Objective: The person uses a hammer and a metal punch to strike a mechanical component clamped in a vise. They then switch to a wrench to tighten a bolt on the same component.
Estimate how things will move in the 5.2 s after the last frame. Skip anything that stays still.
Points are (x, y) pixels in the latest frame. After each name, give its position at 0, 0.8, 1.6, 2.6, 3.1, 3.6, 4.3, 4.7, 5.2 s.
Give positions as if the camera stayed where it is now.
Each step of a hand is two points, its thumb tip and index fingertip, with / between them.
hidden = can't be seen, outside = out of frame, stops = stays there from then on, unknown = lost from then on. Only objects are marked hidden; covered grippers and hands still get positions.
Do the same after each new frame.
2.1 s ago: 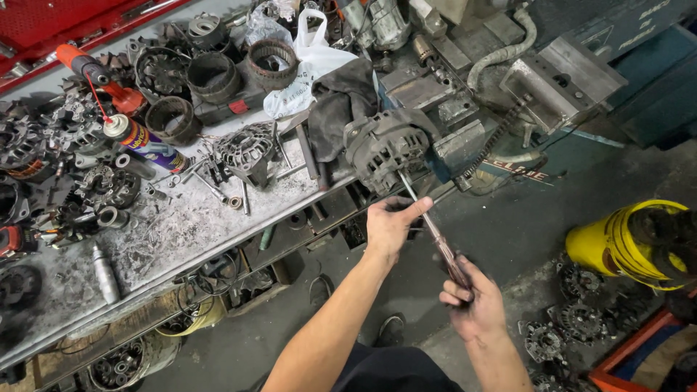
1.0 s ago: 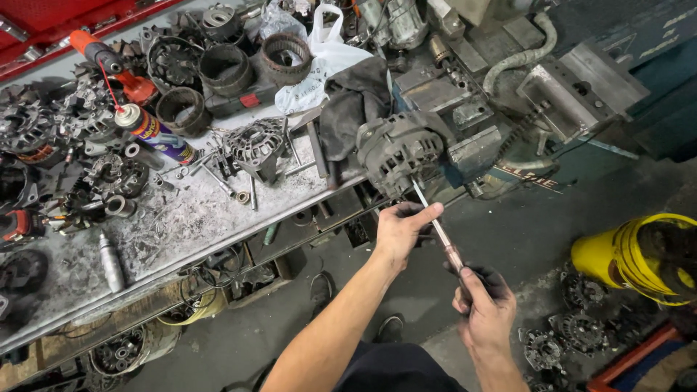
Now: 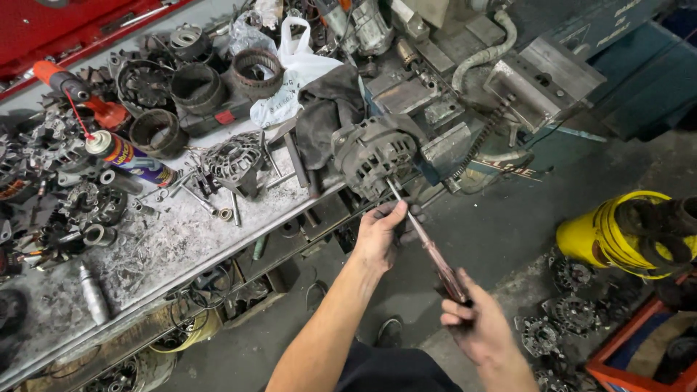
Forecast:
long screwdriver with reddish-brown handle: (429, 244) (430, 244) (436, 235) (427, 246) (427, 240) (427, 247) (436, 248) (435, 257) (431, 257)
left hand: (404, 204)/(410, 205) (395, 204)/(401, 207) (388, 195)/(399, 198) (387, 191)/(396, 194) (392, 199)/(416, 212) (393, 201)/(413, 210) (405, 202)/(422, 209) (402, 202)/(416, 212) (394, 201)/(409, 211)
right hand: (455, 279)/(448, 260) (440, 278)/(453, 259) (451, 277)/(443, 274) (442, 293)/(450, 273) (444, 283)/(454, 258) (444, 296)/(439, 270) (448, 291)/(460, 268) (463, 283)/(446, 286) (467, 294)/(453, 291)

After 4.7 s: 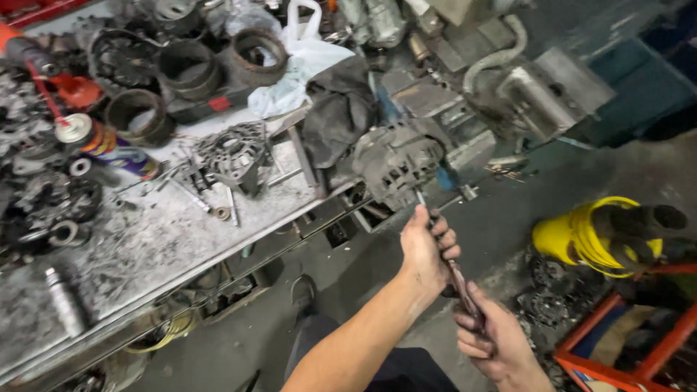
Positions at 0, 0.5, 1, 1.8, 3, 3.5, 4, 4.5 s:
left hand: (417, 206)/(432, 216) (409, 205)/(425, 215) (403, 201)/(417, 203) (430, 232)/(430, 239) (427, 222)/(433, 223) (424, 222)/(430, 226) (417, 218)/(430, 226) (411, 210)/(424, 221)
right hand: (477, 289)/(459, 292) (479, 299)/(465, 296) (474, 297)/(452, 293) (464, 308)/(472, 282) (464, 301)/(474, 273) (467, 308)/(474, 281) (454, 305)/(461, 286) (466, 286)/(452, 303)

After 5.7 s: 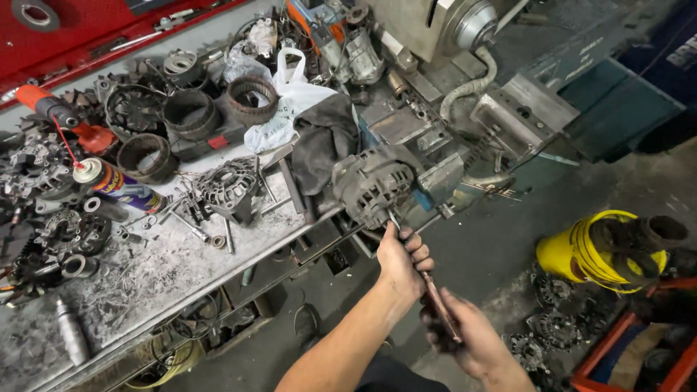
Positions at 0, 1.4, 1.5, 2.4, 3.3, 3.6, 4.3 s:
left hand: (389, 224)/(402, 236) (405, 234)/(416, 241) (403, 236)/(412, 241) (399, 234)/(413, 242) (393, 233)/(408, 244) (392, 231)/(406, 240) (389, 230)/(400, 238)
right hand: (446, 292)/(427, 301) (474, 294)/(443, 317) (454, 299)/(437, 314) (452, 312)/(442, 321) (446, 312)/(452, 297) (454, 297)/(446, 320) (447, 307)/(433, 325)

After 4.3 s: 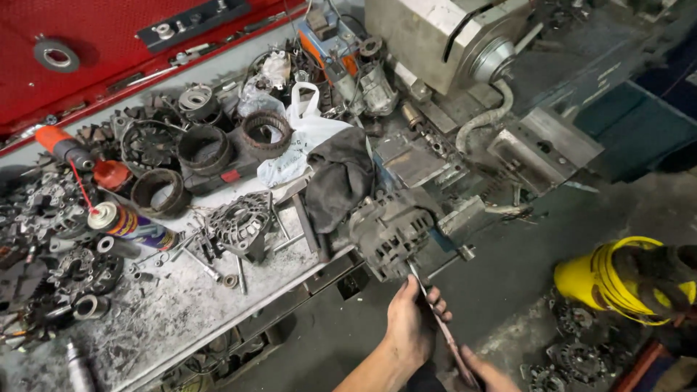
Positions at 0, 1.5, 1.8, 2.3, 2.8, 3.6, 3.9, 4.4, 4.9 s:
long screwdriver with reddish-brown handle: (444, 329) (461, 334) (459, 336) (457, 337) (456, 336) (458, 325) (455, 323) (449, 326) (461, 323)
left hand: (409, 275)/(422, 284) (436, 290)/(434, 290) (436, 289)/(431, 288) (434, 289)/(430, 289) (431, 288)/(428, 288) (426, 278)/(434, 281) (417, 272)/(425, 279) (410, 275)/(423, 280) (420, 273)/(435, 282)
right hand: (468, 351)/(454, 370) (487, 350)/(465, 354) (485, 347)/(461, 352) (480, 347)/(456, 358) (477, 348)/(459, 349) (471, 342)/(479, 338) (495, 342)/(470, 351) (460, 362)/(469, 341) (480, 366)/(486, 348)

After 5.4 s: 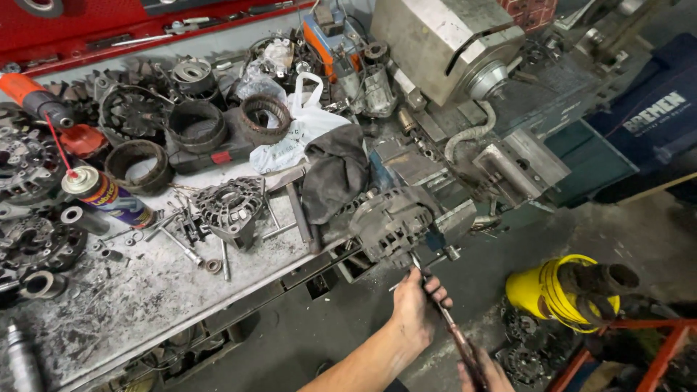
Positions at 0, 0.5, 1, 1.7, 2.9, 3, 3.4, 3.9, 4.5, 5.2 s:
right hand: (464, 369)/(474, 346) (462, 365)/(449, 348) (464, 339)/(436, 342) (465, 346)/(437, 360) (450, 365)/(463, 348) (469, 360)/(444, 362) (462, 353)/(476, 341) (453, 358)/(456, 343) (461, 363)/(467, 340) (453, 360)/(461, 330)

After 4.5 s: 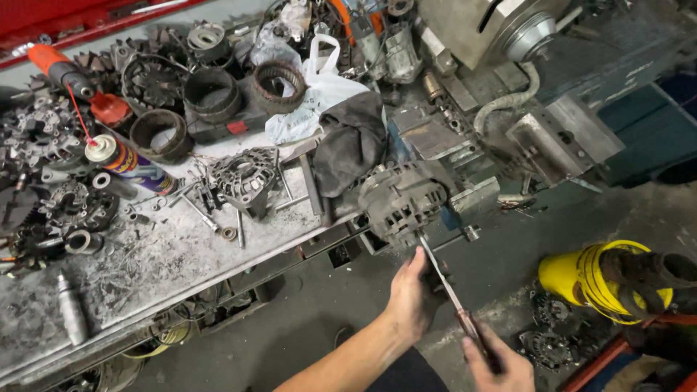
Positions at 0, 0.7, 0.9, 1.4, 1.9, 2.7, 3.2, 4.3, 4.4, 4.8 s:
long screwdriver with reddish-brown handle: (460, 310) (454, 310) (448, 310) (446, 310) (455, 310) (452, 307) (452, 307) (444, 304) (449, 305) (444, 308)
left hand: (418, 247)/(431, 259) (424, 256)/(430, 259) (419, 256)/(425, 260) (418, 251)/(427, 256) (416, 245)/(425, 250) (427, 262)/(422, 259) (429, 259)/(420, 259) (428, 264)/(424, 264) (425, 264)/(425, 266) (421, 265)/(424, 266)
right hand: (469, 351)/(478, 328) (460, 347)/(471, 319) (466, 358)/(460, 329) (467, 367)/(456, 339) (466, 364)/(493, 322) (478, 337)/(448, 338) (445, 347)/(475, 328) (465, 358)/(447, 324) (456, 367)/(465, 321) (462, 360)/(458, 328)

